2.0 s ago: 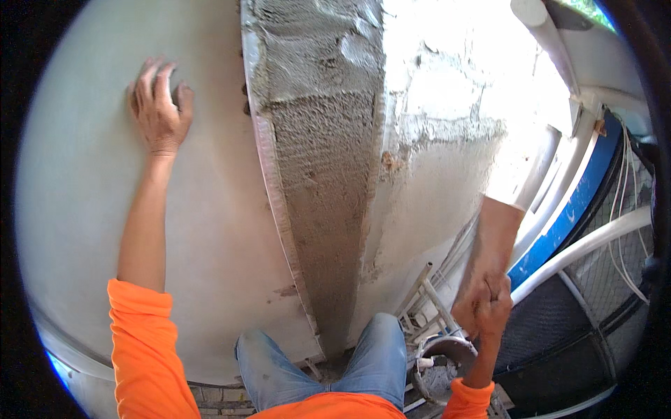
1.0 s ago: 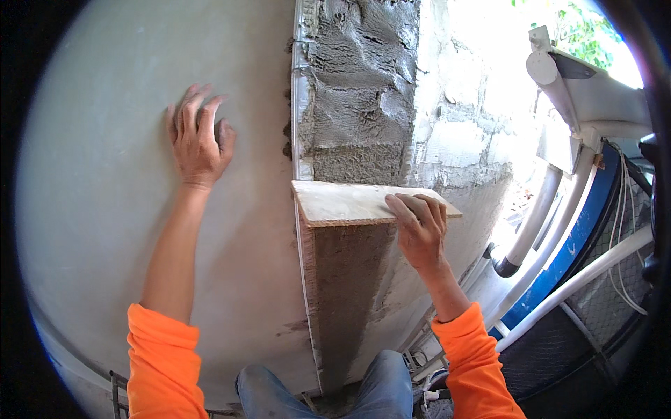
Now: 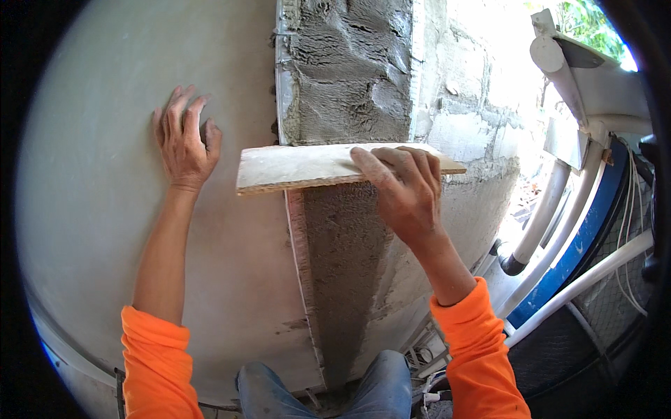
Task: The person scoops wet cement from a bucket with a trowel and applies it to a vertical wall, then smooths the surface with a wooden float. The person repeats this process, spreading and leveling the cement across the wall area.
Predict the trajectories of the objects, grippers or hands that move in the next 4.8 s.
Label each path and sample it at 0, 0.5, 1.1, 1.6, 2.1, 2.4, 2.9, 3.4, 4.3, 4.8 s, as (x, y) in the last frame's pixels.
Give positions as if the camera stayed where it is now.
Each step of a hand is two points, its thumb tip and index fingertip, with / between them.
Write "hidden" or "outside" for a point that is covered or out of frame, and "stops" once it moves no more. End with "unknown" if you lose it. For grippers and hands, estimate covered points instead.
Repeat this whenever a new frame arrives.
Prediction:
flat wooden float board: (347, 166) (359, 139) (354, 101) (357, 72) (380, 78) (381, 68) (391, 74) (391, 64) (385, 60) (375, 49)
right hand: (384, 171)/(359, 154) (397, 145)/(375, 125) (398, 109)/(372, 86) (401, 84)/(379, 62) (411, 83)/(400, 64) (417, 82)/(409, 60) (428, 91)/(422, 68) (434, 90)/(429, 66) (413, 65)/(400, 45) (409, 60)/(390, 41)

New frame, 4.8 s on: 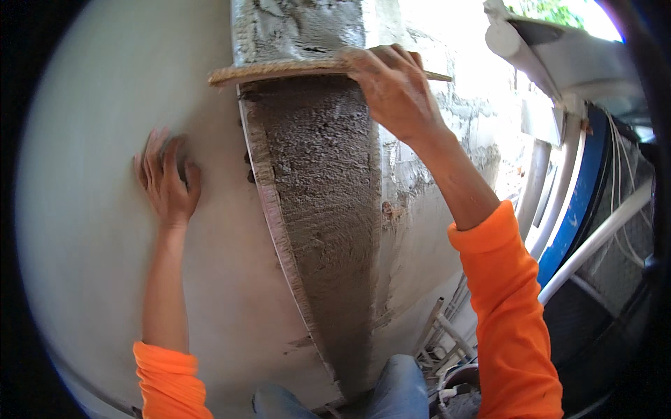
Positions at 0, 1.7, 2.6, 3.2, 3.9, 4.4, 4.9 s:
flat wooden float board: (330, 68) (498, 385) (372, 330) (415, 306) (471, 322) (491, 406) outside
left hand: (184, 160)/(178, 136) (176, 151)/(166, 130) (185, 159)/(179, 139) (182, 163)/(173, 137) (177, 192)/(168, 166) (170, 244)/(160, 216) outside
right hand: (365, 72)/(342, 58) (503, 379)/(510, 378) (383, 340)/(387, 322) (434, 305)/(422, 295) (481, 341)/(489, 338) outside/(509, 418) outside

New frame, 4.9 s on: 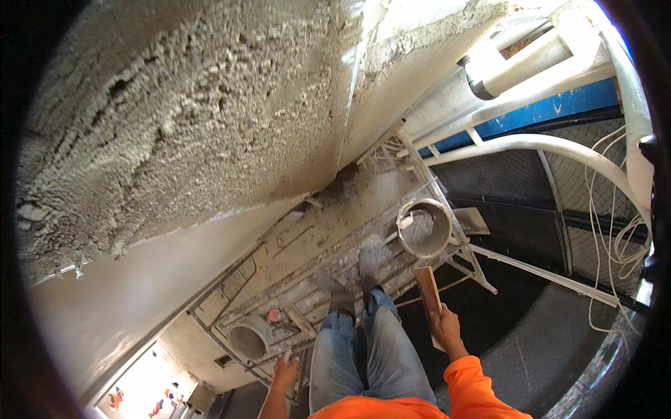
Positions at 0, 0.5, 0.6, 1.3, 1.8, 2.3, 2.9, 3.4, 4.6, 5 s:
flat wooden float board: (431, 304) (435, 310) (436, 310) (385, 284) (312, 284) (358, 213) (307, 133) (308, 138) (278, 164) (169, 194)
left hand: (297, 359)/(289, 350) (284, 347)/(275, 336) (278, 349)/(266, 336) unknown
right hand: (434, 312)/(438, 305) (436, 315)/(440, 309) (439, 314)/(442, 308) (387, 293)/(397, 279) (294, 320)/(319, 280) (283, 288)/(329, 229) (216, 268)/(303, 175) (228, 228)/(343, 126) (177, 273)/(354, 139) (102, 331)/(215, 181)

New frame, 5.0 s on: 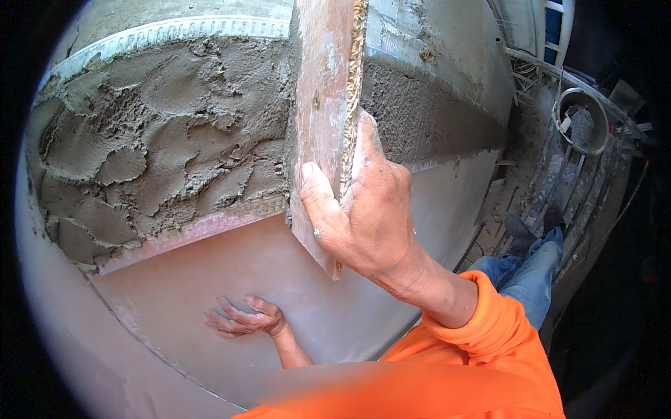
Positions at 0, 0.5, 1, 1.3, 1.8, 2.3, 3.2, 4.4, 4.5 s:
flat wooden float board: (325, 120) (307, 110) (274, 106) (255, 116) (193, 107) (168, 169) (84, 184) hidden hidden
left hand: (246, 297)/(218, 298) (248, 297)/(218, 300) (248, 297)/(219, 299) (249, 296)/(220, 299) (250, 298)/(222, 298) (254, 291)/(227, 299) stops
right hand: (314, 172)/(337, 116) (304, 158)/(333, 92) (268, 154)/(295, 82) (255, 173)/(281, 87) (195, 170)/(218, 89) (174, 251)/(178, 164) (110, 268)/(113, 155) (51, 234)/(50, 130) (52, 236)/(51, 132)

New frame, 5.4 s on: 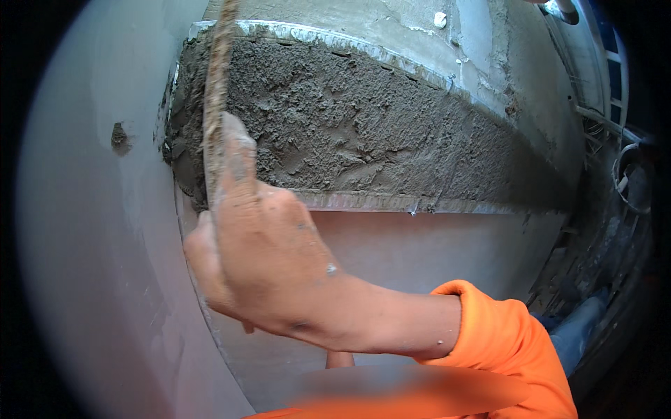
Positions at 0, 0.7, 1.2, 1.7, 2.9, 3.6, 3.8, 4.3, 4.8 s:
flat wooden float board: (214, 136) (587, 229) hidden hidden (606, 237) (602, 254) (616, 261) (635, 236) (596, 236)
left hand: (332, 289)/(299, 285) (313, 293)/(289, 291) (313, 299)/(283, 296) unknown
right hand: (211, 231)/(256, 113) (590, 258)/(594, 235) unknown

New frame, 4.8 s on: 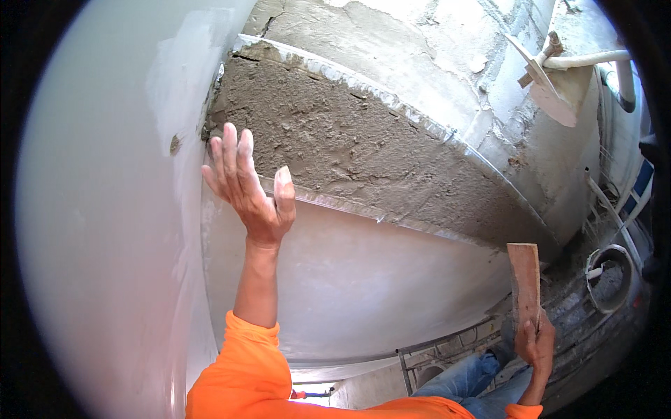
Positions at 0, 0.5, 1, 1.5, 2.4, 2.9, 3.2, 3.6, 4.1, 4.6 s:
flat wooden float board: (526, 302) (539, 313) (548, 315) (554, 320) (560, 322) (561, 319) (556, 317) (551, 322) (555, 320) (557, 321)
left hand: (281, 171)/(245, 132) (305, 99)/(259, 59) (313, 75)/(248, 45) (306, 67)/(242, 41) (324, 67)/(267, 36) (281, 225)/(245, 208) (273, 207)/(233, 184) (273, 195)/(236, 172) (277, 203)/(257, 176) (280, 206)/(265, 180)
right hand: (531, 320)/(535, 309) (542, 330)/(547, 319) (550, 332)/(555, 319) (554, 336)/(558, 325) (559, 339)/(563, 328) (560, 336)/(564, 323) (555, 333)/(561, 318) (551, 336)/(556, 323) (554, 334)/(561, 321) (556, 334)/(562, 320)

